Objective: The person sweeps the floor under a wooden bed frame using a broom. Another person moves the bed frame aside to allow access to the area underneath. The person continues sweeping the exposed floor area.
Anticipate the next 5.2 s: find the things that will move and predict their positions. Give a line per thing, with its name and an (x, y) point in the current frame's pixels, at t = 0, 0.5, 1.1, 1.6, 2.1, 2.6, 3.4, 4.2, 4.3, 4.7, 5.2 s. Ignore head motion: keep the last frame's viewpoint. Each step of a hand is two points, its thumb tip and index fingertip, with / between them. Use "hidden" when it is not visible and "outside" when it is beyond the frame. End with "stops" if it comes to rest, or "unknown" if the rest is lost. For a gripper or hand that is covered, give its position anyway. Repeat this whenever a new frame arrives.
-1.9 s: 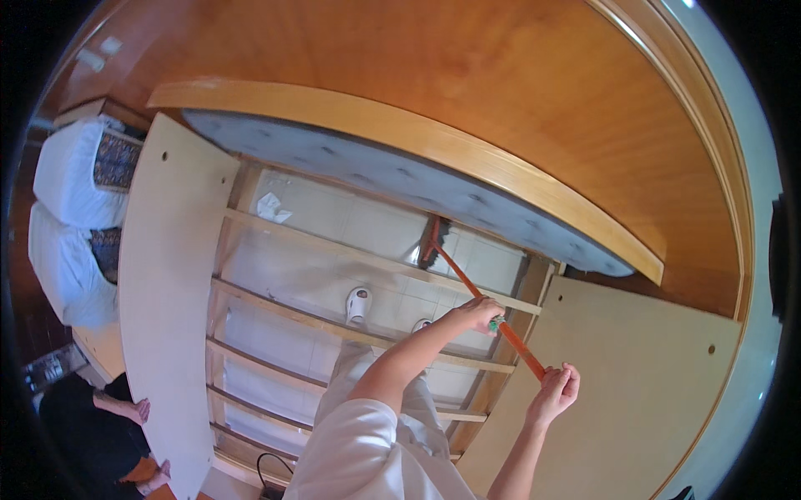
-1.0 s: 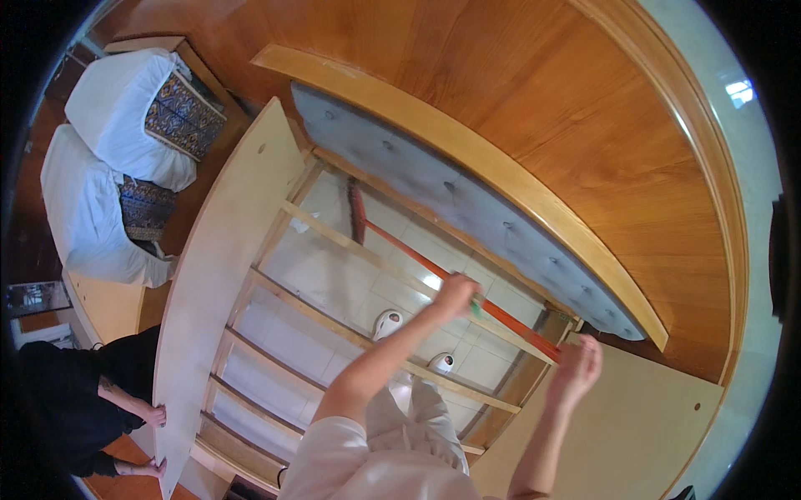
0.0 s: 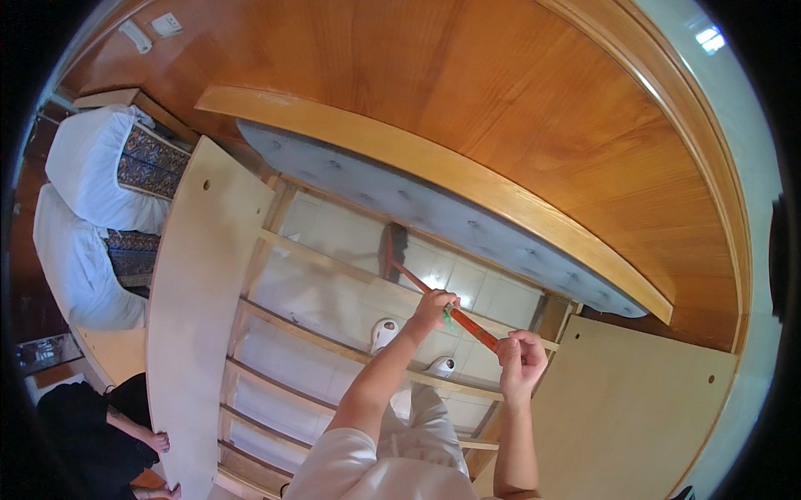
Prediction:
broom with orange handle: (423, 287) (354, 272) (553, 357) (577, 367) (418, 301) (491, 316) (336, 259) (448, 306) (419, 294) (367, 264) (465, 326)
left hand: (450, 312)/(453, 307) (378, 292)/(385, 282) (557, 388)/(544, 388) (559, 390)/(555, 388) (417, 321)/(421, 317) (515, 353)/(524, 346) (364, 281)/(367, 273) (480, 336)/(482, 328) (451, 323)/(451, 316) (383, 287)/(386, 283) (491, 361)/(493, 360)
right hand: (511, 340)/(510, 337) (442, 318)/(437, 314) (601, 465)/(595, 463) (586, 430)/(583, 431) (502, 347)/(497, 345) (615, 391)/(613, 391) (428, 281)/(424, 282) (562, 355)/(561, 354) (532, 341)/(530, 339) (459, 309)/(457, 307) (588, 400)/(585, 396)

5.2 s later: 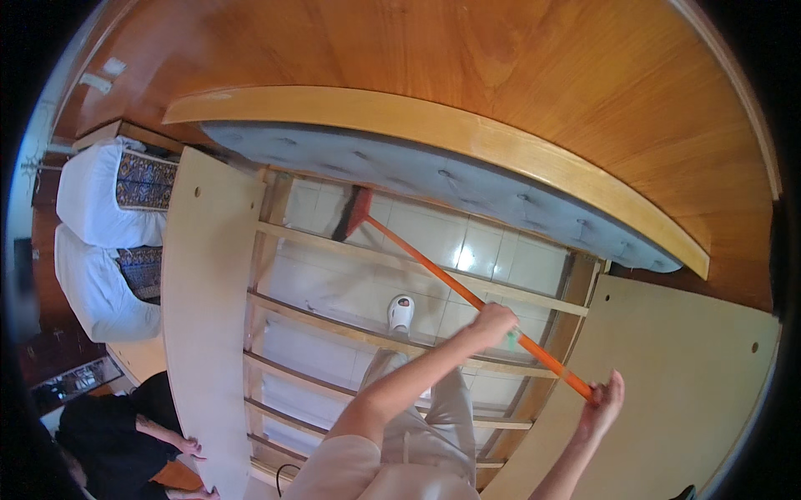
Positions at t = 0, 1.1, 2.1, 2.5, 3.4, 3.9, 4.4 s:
broom with orange handle: (466, 294) (556, 450) (513, 478) (453, 380) (413, 385) (445, 382) (312, 337)
left hand: (502, 333)/(504, 331) (604, 446)/(609, 447) (553, 491)/(556, 492) (484, 396)/(489, 391) (460, 407)/(477, 397) (479, 411)/(485, 400) (361, 355)/(361, 347)

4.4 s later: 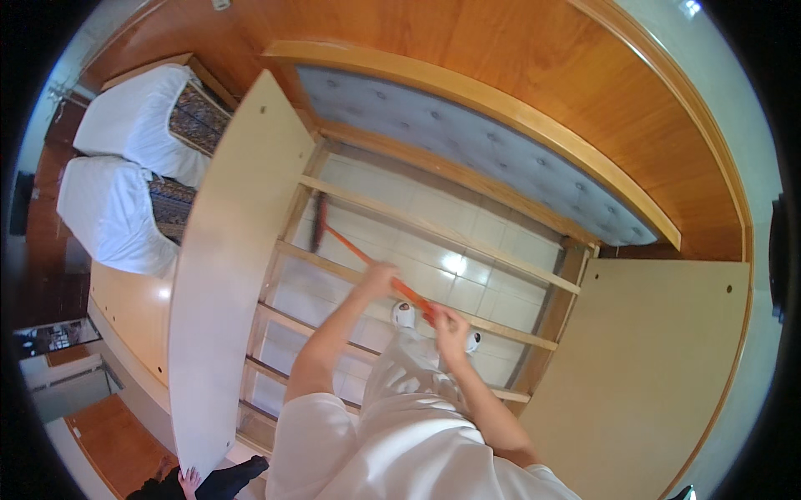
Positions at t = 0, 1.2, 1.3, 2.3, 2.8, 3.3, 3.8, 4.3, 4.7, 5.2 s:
broom with orange handle: (364, 257) (404, 283) (401, 287) (487, 460) (455, 405) (430, 391) (417, 411) (404, 407) (395, 409) (377, 405)
left hand: (399, 288)/(400, 280) (447, 288)/(445, 272) (449, 289)/(444, 274) (535, 382)/(537, 384) (472, 346)/(468, 342) (454, 347)/(450, 339) (431, 363)/(424, 360) (437, 367)/(429, 364) (433, 372)/(426, 369) (411, 360)/(403, 359)
right hand: (440, 312)/(433, 308) (472, 323)/(467, 319) (475, 328)/(470, 324) (631, 465)/(624, 454) (524, 400)/(514, 392) (465, 374)/(460, 368) (436, 410)/(429, 403) (437, 414)/(431, 406) (433, 416)/(426, 409) (399, 417)/(394, 412)

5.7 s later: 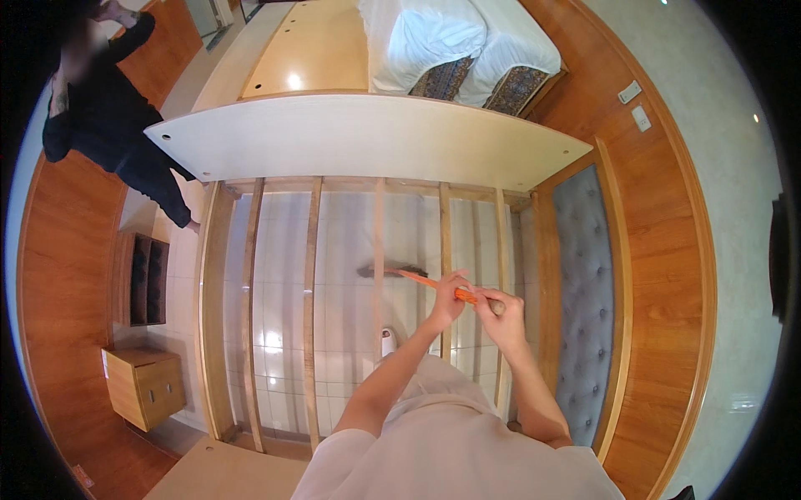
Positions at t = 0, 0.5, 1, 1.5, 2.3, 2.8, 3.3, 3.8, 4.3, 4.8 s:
broom with orange handle: (432, 284) (440, 291) (457, 241) (454, 266) (462, 261) (460, 233) (460, 235) (442, 251) (440, 243) (429, 278)
left hand: (464, 295)/(469, 288) (479, 288)/(484, 278) (479, 268)/(475, 259) (475, 276)/(474, 261) (484, 279)/(483, 273) (480, 262)/(482, 255) (481, 265)/(483, 260) (475, 264)/(476, 256) (478, 265)/(482, 256) (437, 314)/(430, 291)
right hand: (481, 297)/(478, 294) (508, 277)/(502, 278) (493, 264)/(491, 260) (501, 264)/(498, 267) (512, 265)/(512, 268) (495, 259)/(495, 260) (506, 269)/(503, 269) (495, 252)/(490, 257) (503, 265)/(497, 266) (484, 278)/(477, 283)

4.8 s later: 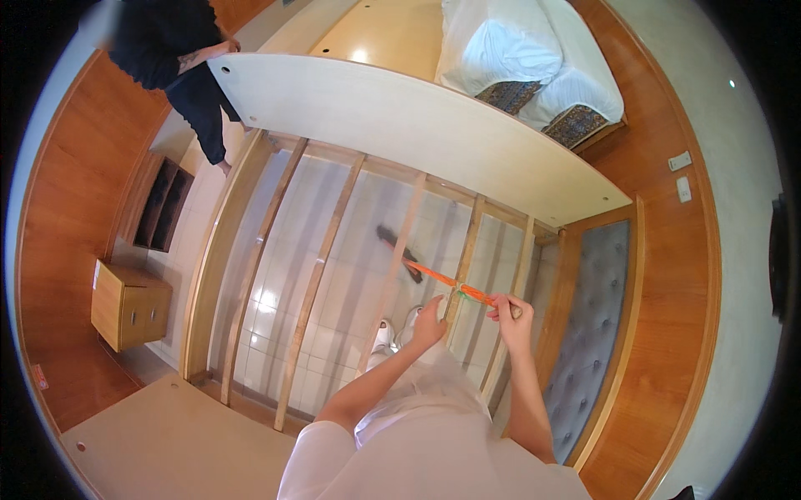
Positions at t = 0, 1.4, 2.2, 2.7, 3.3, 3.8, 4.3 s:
broom with orange handle: (447, 281) (450, 285) (513, 287) (490, 248) (467, 273) (468, 258) (496, 266)
left hand: (442, 321)/(442, 296) (451, 308)/(453, 293) (514, 301)/(511, 295) (489, 273)/(491, 268) (497, 280)/(497, 277) (465, 292)/(471, 285) (503, 298)/(509, 289)
right hand: (502, 297)/(493, 300) (466, 319)/(464, 315) (558, 301)/(556, 303) (508, 289)/(511, 287) (522, 297)/(521, 290) (474, 334)/(476, 331) (534, 308)/(536, 311)

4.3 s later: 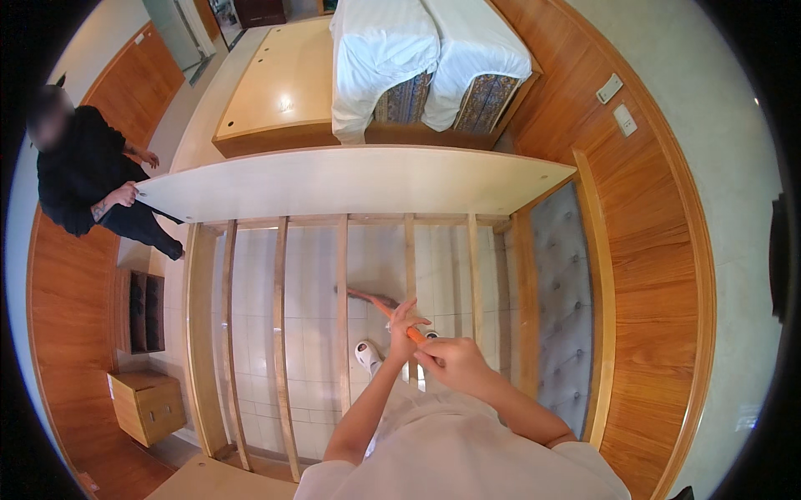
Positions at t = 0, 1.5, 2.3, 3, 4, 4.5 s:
broom with orange handle: (390, 314) (405, 284) (530, 337) (541, 303) (495, 254) (491, 279)
left hand: (425, 334)/(428, 323) (421, 303)/(416, 288) (560, 369)/(567, 339) (558, 328)/(558, 323) (500, 289)/(506, 281) (489, 310)/(493, 302)
right hand: (421, 360)/(427, 361) (424, 360)/(430, 358) (715, 437)/(703, 430) (669, 350)/(671, 339) (532, 319)/(531, 310) (516, 335)/(516, 329)

